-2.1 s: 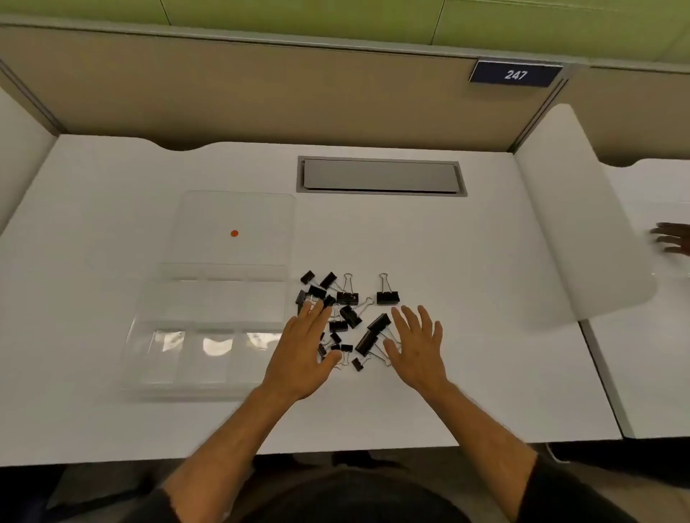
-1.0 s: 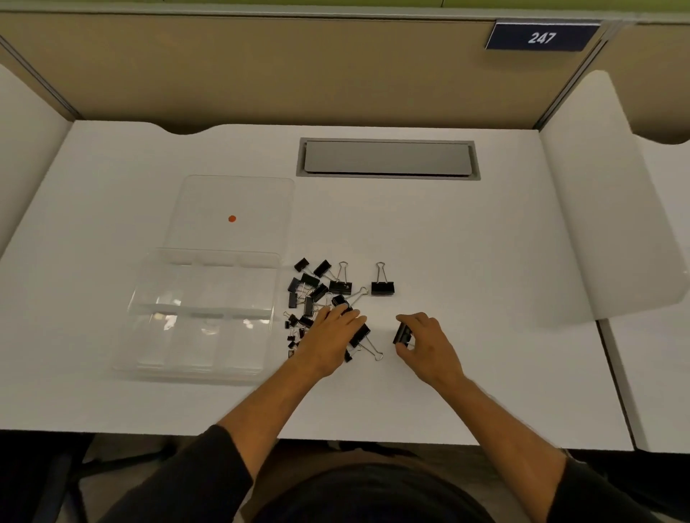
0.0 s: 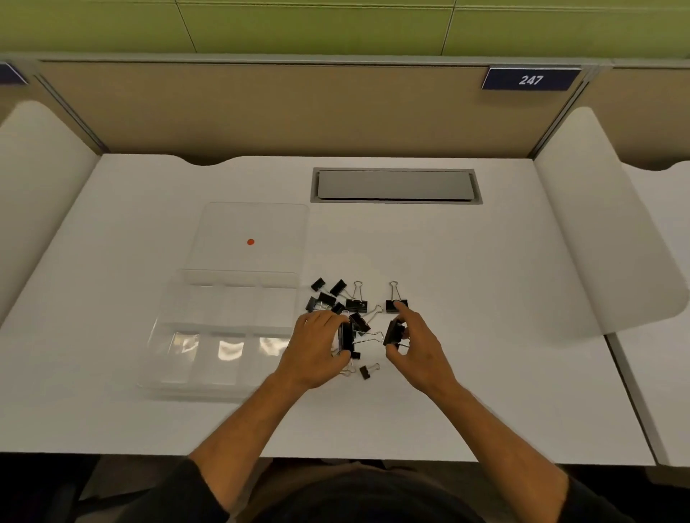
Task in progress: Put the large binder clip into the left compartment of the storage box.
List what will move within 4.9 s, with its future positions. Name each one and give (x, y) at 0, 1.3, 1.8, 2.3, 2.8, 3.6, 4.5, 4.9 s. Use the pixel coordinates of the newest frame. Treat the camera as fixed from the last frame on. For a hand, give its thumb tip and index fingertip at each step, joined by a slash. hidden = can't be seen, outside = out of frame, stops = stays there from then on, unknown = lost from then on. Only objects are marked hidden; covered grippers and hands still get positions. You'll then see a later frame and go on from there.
large black binder clip: (394, 332) (264, 318) (242, 312) (212, 306) (199, 289) stops
large black binder clip: (345, 336) (180, 304) (184, 310) (193, 318) stops
left hand: (346, 349)/(345, 320) (177, 316)/(163, 298) (185, 316)/(169, 299) (172, 317)/(153, 290) (174, 318)/(155, 289) (255, 341)/(241, 298) (341, 324)/(327, 286) (348, 319)/(344, 284)
right hand: (386, 346)/(394, 304) (239, 329)/(251, 290) (214, 318)/(223, 279) (177, 313)/(193, 275) (178, 314)/(199, 271) (273, 345)/(297, 299) (394, 316)/(407, 296) (384, 302)/(407, 296)

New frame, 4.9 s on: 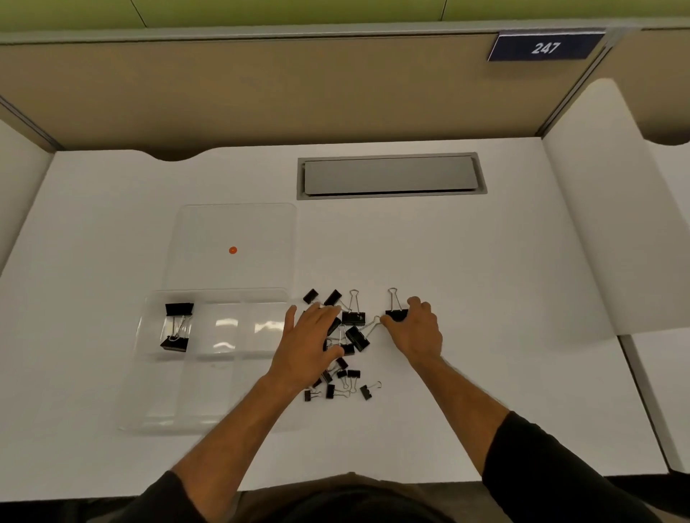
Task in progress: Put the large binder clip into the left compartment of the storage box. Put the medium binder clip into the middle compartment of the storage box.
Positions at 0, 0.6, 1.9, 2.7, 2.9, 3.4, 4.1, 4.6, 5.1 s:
large black binder clip: (397, 315) (413, 322) (352, 335) (242, 353) (238, 352) (242, 348) (197, 332) (180, 332) (180, 332)
large black binder clip: (354, 318) (357, 318) (297, 337) (164, 343) (157, 342) (175, 329) (190, 327) stops
left hand: (344, 344)/(338, 303) (328, 327)/(362, 305) (287, 350)/(304, 328) (144, 361)/(152, 330) (138, 360)/(150, 327) (143, 349)/(165, 316) (133, 355)/(127, 319) (126, 360)/(119, 324) (178, 364)/(176, 326)
right hand: (384, 316)/(408, 306) (403, 325)/(424, 300) (335, 351)/(354, 306) (213, 373)/(236, 330) (210, 370)/(231, 329) (213, 364)/(234, 323) (168, 353)/(179, 304) (160, 351)/(169, 304) (204, 366)/(216, 318)

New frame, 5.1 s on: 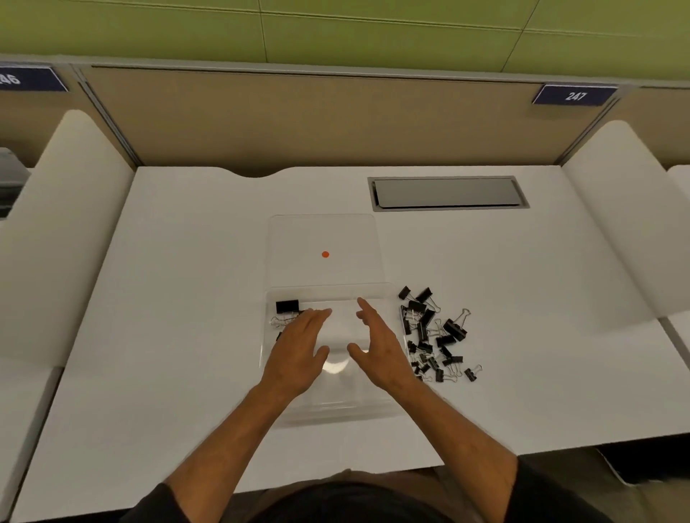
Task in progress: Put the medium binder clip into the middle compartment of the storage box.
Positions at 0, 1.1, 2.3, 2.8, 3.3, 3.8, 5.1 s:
large black binder clip: (455, 330) (454, 330) (406, 321) (333, 330) (290, 328) (273, 326) (273, 326)
left hand: (329, 345)/(327, 309) (405, 370)/(388, 334) (318, 363)/(298, 326) (293, 376)/(272, 335) (291, 377)/(270, 336) (294, 369)/(274, 332) (435, 347)/(425, 315)
right hand: (354, 346)/(364, 300) (475, 346)/(455, 315) (407, 339)/(411, 311) (326, 347)/(329, 321) (286, 333)/(296, 301) (322, 337)/(325, 301) (475, 336)/(473, 306)

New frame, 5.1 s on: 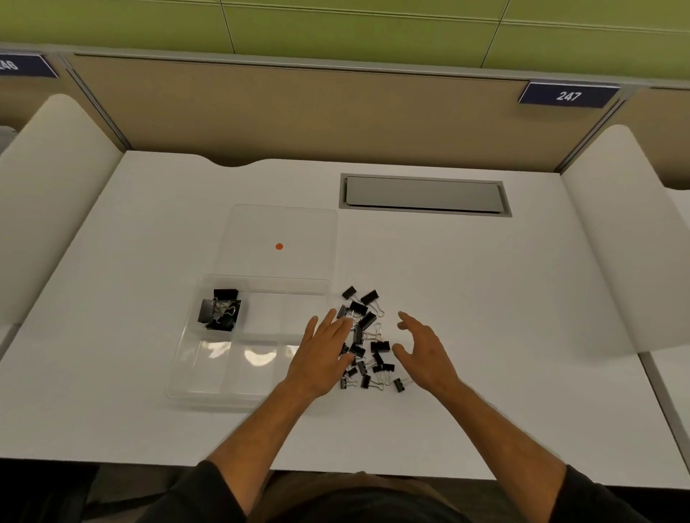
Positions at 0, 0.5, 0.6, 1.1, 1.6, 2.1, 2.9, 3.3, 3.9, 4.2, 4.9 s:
medium black binder clip: (358, 335) (358, 337) (358, 338) (359, 339) (341, 327) (319, 334) (286, 324) (271, 324) (262, 317) (257, 321) (257, 321)
medium black binder clip: (367, 320) (367, 320) (367, 320) (367, 320) (366, 322) (379, 330) (379, 327) (347, 321) (326, 319) (313, 318) (274, 311)
left hand: (351, 350)/(348, 316) (354, 345)/(360, 316) (350, 349)/(359, 322) (355, 345)/(355, 330) (345, 334)/(341, 310) (322, 342)/(317, 308) (282, 333)/(281, 295) (265, 331)/(259, 290) (260, 324)/(243, 284) (252, 333)/(236, 294) (239, 338)/(222, 296)
right hand: (396, 344)/(402, 313) (414, 355)/(420, 323) (415, 353)/(420, 322) (398, 332)/(400, 307) (366, 332)/(367, 309) (381, 343)/(380, 319) (363, 330)/(366, 321) (333, 325)/(334, 316) (312, 323)/(312, 314) (297, 322)/(298, 312) (267, 329)/(281, 296)

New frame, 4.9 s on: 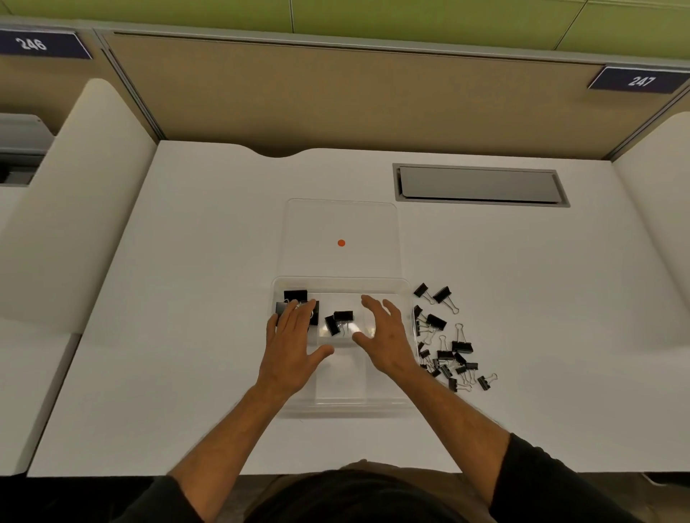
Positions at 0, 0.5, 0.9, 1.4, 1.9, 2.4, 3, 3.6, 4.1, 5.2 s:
medium black binder clip: (436, 321) (436, 321) (436, 321) (436, 321) (439, 324) (442, 330) (447, 338) (443, 338) (416, 332) (344, 319)
medium black binder clip: (461, 346) (461, 346) (461, 346) (461, 346) (461, 346) (461, 346) (470, 347) (471, 358) (475, 337) (432, 346)
left hand: (334, 344)/(310, 301) (363, 351)/(344, 307) (404, 358)/(393, 316) (453, 349)/(442, 319) (457, 331)/(438, 317) (448, 335)/(443, 319) (472, 350)/(462, 312) (468, 349)/(460, 309) (438, 347)/(433, 303) (356, 329)/(346, 290)
right hand: (358, 333)/(366, 298) (387, 342)/(397, 307) (436, 351)/(445, 320) (489, 353)/(490, 325) (527, 366)/(526, 337) (528, 357)/(525, 329) (480, 354)/(461, 331) (471, 363)/(465, 353) (467, 346)/(486, 295) (424, 352)/(439, 308)

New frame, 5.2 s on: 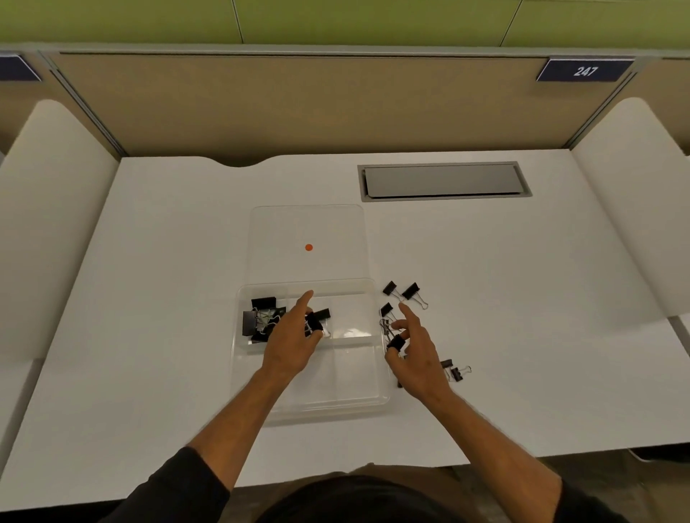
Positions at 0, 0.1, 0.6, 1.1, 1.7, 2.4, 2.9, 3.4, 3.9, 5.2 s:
medium black binder clip: (396, 343) (392, 340) (353, 330) (317, 330) hidden hidden hidden hidden (312, 336) (312, 336)
medium black binder clip: (411, 291) (411, 291) (411, 291) (411, 291) (411, 291) (411, 291) (408, 292) (417, 305) (387, 307) (315, 327)
left hand: (322, 331)/(310, 293) (322, 330)/(310, 293) (311, 341)/(299, 303) (297, 352)/(281, 311) (331, 350)/(320, 310) (336, 338)/(320, 301) (323, 327)/(307, 294) (323, 326)/(307, 294) (307, 345)/(288, 311) (307, 355)/(286, 319)
right hand: (388, 349)/(400, 304) (385, 347)/(396, 302) (344, 338)/(353, 289) (314, 334)/(322, 282) (357, 348)/(371, 299) (411, 336)/(419, 301) (415, 309)/(411, 283) (415, 312)/(415, 287) (381, 316)/(392, 274) (328, 344)/(318, 320)

